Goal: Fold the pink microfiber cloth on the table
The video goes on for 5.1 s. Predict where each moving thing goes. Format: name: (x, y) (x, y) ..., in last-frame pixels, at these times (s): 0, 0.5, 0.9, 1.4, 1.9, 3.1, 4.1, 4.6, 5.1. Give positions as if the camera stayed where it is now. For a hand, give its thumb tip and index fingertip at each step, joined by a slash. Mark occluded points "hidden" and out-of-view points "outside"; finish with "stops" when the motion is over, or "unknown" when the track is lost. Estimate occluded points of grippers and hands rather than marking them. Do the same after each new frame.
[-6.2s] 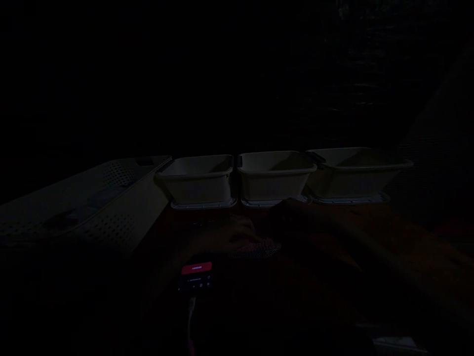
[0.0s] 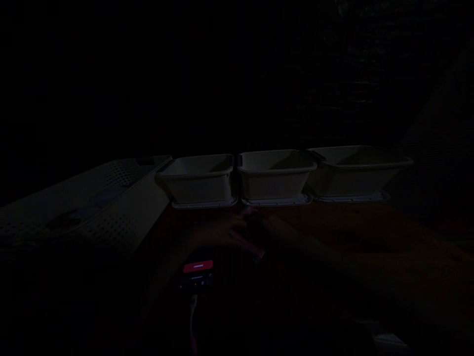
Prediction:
pink microfiber cloth: (253, 240) (254, 244) (257, 237) (257, 240) (247, 240) (251, 239) (250, 219) stops
left hand: (247, 248)/(250, 239) (247, 248)/(250, 241) (248, 249)/(251, 240) (246, 244)/(251, 239) (235, 221)/(236, 223) (233, 231)/(232, 230) (223, 211)/(235, 214) (220, 215)/(233, 220) (224, 212)/(233, 215)
right hand: (248, 232)/(242, 228) (247, 230)/(248, 227) (264, 217)/(258, 216) (262, 215)/(260, 215) (249, 235)/(239, 226) unknown

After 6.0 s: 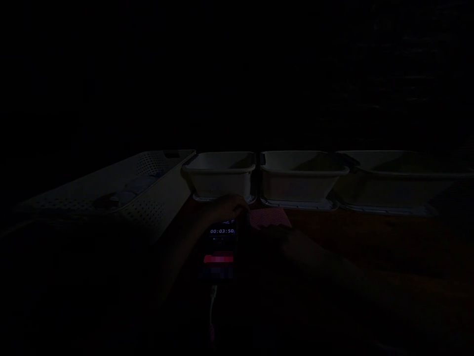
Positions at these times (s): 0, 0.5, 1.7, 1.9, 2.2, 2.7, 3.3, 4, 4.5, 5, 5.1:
right hand: (269, 251)/(256, 248) (270, 247)/(259, 244) (272, 244)/(259, 236) (271, 244)/(262, 239) (269, 248)/(261, 248) (265, 248)/(251, 231) (262, 259)/(250, 234) (271, 244)/(260, 240) unknown

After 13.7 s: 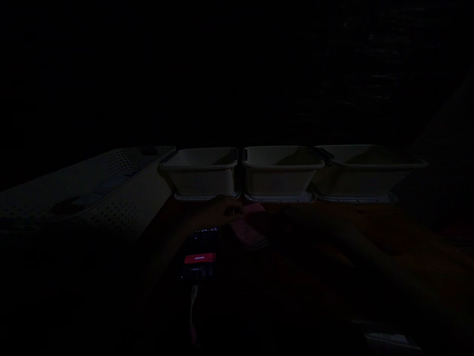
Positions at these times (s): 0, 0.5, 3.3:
pink microfiber cloth: (250, 225) (253, 229) (258, 234)
left hand: (243, 217)/(245, 217) (234, 208)/(245, 205) (244, 232)/(251, 222)

